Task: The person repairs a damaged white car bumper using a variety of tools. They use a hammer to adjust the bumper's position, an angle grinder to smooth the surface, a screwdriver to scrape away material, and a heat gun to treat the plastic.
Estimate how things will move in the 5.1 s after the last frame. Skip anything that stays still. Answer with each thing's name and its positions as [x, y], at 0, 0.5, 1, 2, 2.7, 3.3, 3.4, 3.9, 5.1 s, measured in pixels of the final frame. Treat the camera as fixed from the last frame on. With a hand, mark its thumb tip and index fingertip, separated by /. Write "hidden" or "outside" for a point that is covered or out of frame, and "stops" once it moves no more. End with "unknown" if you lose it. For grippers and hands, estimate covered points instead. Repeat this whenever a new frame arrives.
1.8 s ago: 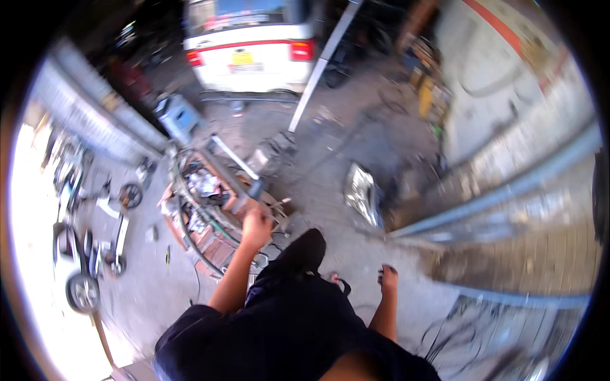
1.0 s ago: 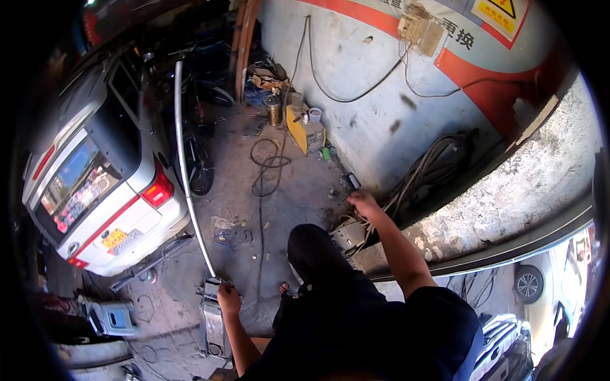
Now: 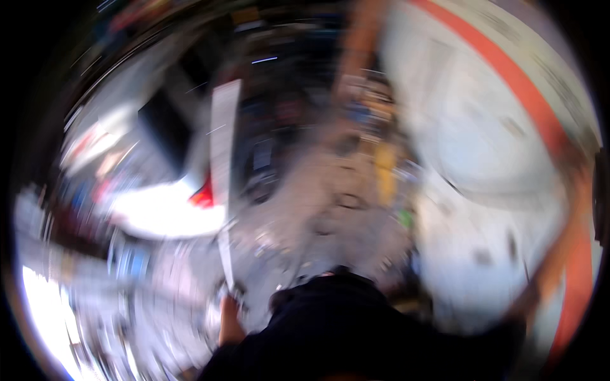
left hand: [226, 289]/[231, 288] [259, 347]/[261, 347] outside outside outside outside outside outside [144, 351]/[145, 351]
right hand: [567, 178]/[564, 179] [354, 221]/[359, 224] [217, 342]/[217, 343] outside outside outside outside outside outside

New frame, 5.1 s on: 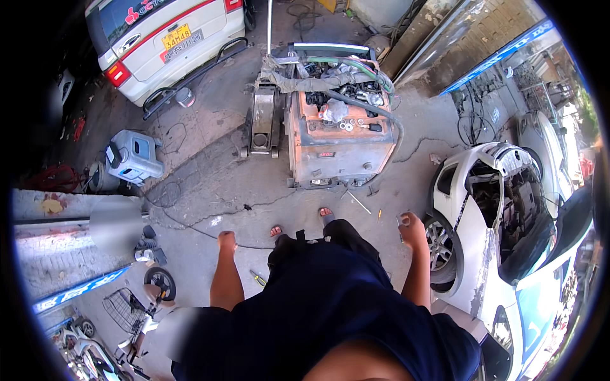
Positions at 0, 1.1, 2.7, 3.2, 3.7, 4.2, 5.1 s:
blue spot welding gun with green wrapped cable: [319, 76] [290, 45] [375, 208] stops
metal ground clamp with black cable: [270, 81] [270, 81] [270, 81] [270, 81] [270, 81] [279, 78] [421, 164]
left hand: [232, 233]/[233, 234] [284, 32]/[288, 33] [370, 216]/[377, 207] [223, 190]/[223, 191] [258, 135]/[257, 135] [287, 94]/[286, 93] [420, 173]/[415, 168]
right hand: [401, 227]/[402, 217] [374, 271]/[378, 268] [314, 334]/[315, 335] [315, 326]/[317, 327] [369, 277]/[372, 274] [363, 296]/[366, 293] [370, 324]/[370, 323]

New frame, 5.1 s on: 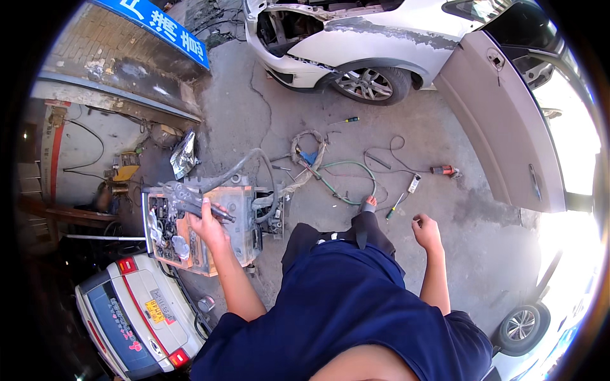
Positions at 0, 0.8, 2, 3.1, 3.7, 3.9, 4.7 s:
orange angle grinder: [444, 170] [444, 170] [443, 165] [339, 73] [315, 56] [317, 55] [318, 51]
metal ground clamp with black cable: [195, 200] [290, 135] hidden [294, 136] stops
left hand: [205, 198]/[203, 199] [294, 133]/[292, 135] [352, 154]/[352, 157] [345, 133]/[343, 116] [332, 105]/[331, 93] [336, 106]/[336, 93] [340, 93]/[334, 83]
right hand: [413, 221]/[415, 218] [422, 265]/[422, 266] [441, 171]/[442, 177] [352, 97]/[351, 91] [322, 72]/[323, 66] [321, 71]/[326, 66] [320, 66]/[330, 63]

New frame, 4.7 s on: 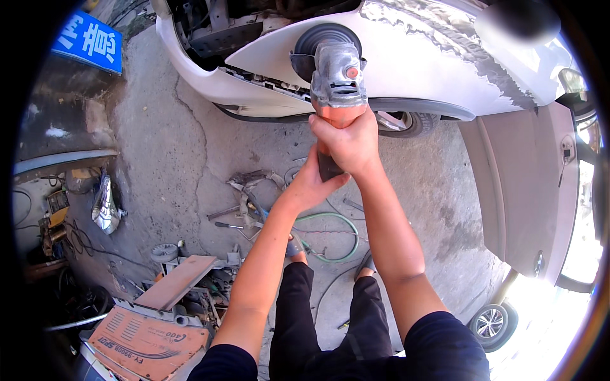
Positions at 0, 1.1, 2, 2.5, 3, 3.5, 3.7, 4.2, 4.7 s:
orange angle grinder: [335, 100] [337, 99] [421, 230] [519, 284] [534, 310] [444, 234] [434, 210] [426, 208] [426, 208]
left hand: [347, 176]/[330, 141] [349, 174]/[330, 139] [366, 273]/[388, 253] [461, 290]/[473, 269] [488, 302]/[496, 284] [256, 274]/[247, 269] [229, 304]/[223, 301] [246, 314]/[242, 313] [240, 303]/[235, 301]
right hand: [314, 120]/[332, 101] [315, 121]/[331, 100] [401, 224]/[404, 210] [503, 273]/[503, 260] [517, 300]/[521, 297] [432, 242]/[438, 237] [424, 213]/[432, 211] [403, 235]/[409, 235] [395, 243]/[401, 246]

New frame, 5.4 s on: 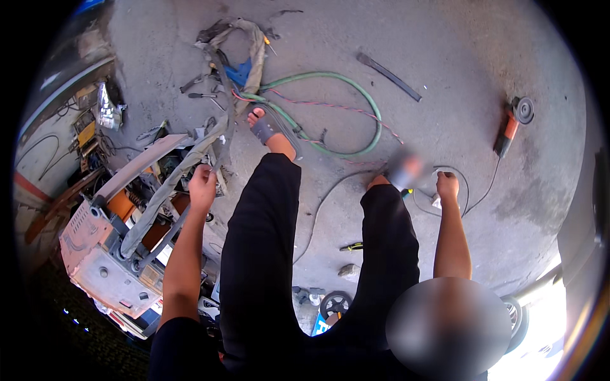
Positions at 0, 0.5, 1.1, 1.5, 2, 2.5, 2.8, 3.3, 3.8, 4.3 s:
metal ground clamp with black cable: [212, 36] [212, 36] [215, 55] [208, 39] [277, 139] [111, 255] [125, 310] outside outside hidden
left hand: [211, 174]/[208, 171] [225, 96]/[216, 96] [220, 50]/[218, 59] [212, 105]/[208, 101] [187, 275]/[193, 266] [195, 252]/[196, 245] [198, 244]/[200, 237] [208, 242]/[211, 237] [168, 244]/[177, 234] unknown
right hand: [438, 173]/[441, 175] [379, 117]/[386, 118] [288, 69]/[294, 71] [198, 27]/[210, 38] [278, 159]/[290, 160] [166, 265]/[184, 260] [163, 306]/[181, 307] [195, 350]/[212, 353] [130, 379]/[130, 376] unknown

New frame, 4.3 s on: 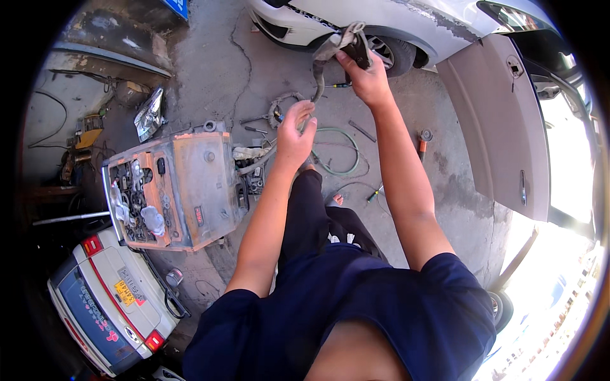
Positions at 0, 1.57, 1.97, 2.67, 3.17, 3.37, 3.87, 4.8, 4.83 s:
blue spot welding gun with green wrapped cable: [280, 118] [301, 119] [412, 109] [512, 148] [403, 166] [381, 164] [382, 116] [335, 158] [333, 157]
metal ground clamp with black cable: [351, 46] [292, 127] [287, 135] [283, 196] [292, 218] [294, 223] [312, 219] [312, 206] [311, 206]
left hand: [316, 121]/[308, 102] [309, 129]/[305, 128] [309, 138]/[303, 137] [317, 195]/[311, 193] [316, 220]/[311, 221] [312, 224]/[309, 224] [320, 220]/[317, 219] [320, 211]/[317, 211] [320, 211]/[317, 211]
right hand: [339, 58]/[338, 52] [307, 117]/[302, 115] [402, 99]/[406, 91] [502, 170]/[519, 171] [398, 186]/[409, 177] [377, 179]/[387, 172] [351, 127]/[359, 124] [337, 153]/[328, 153] [337, 152]/[328, 152]

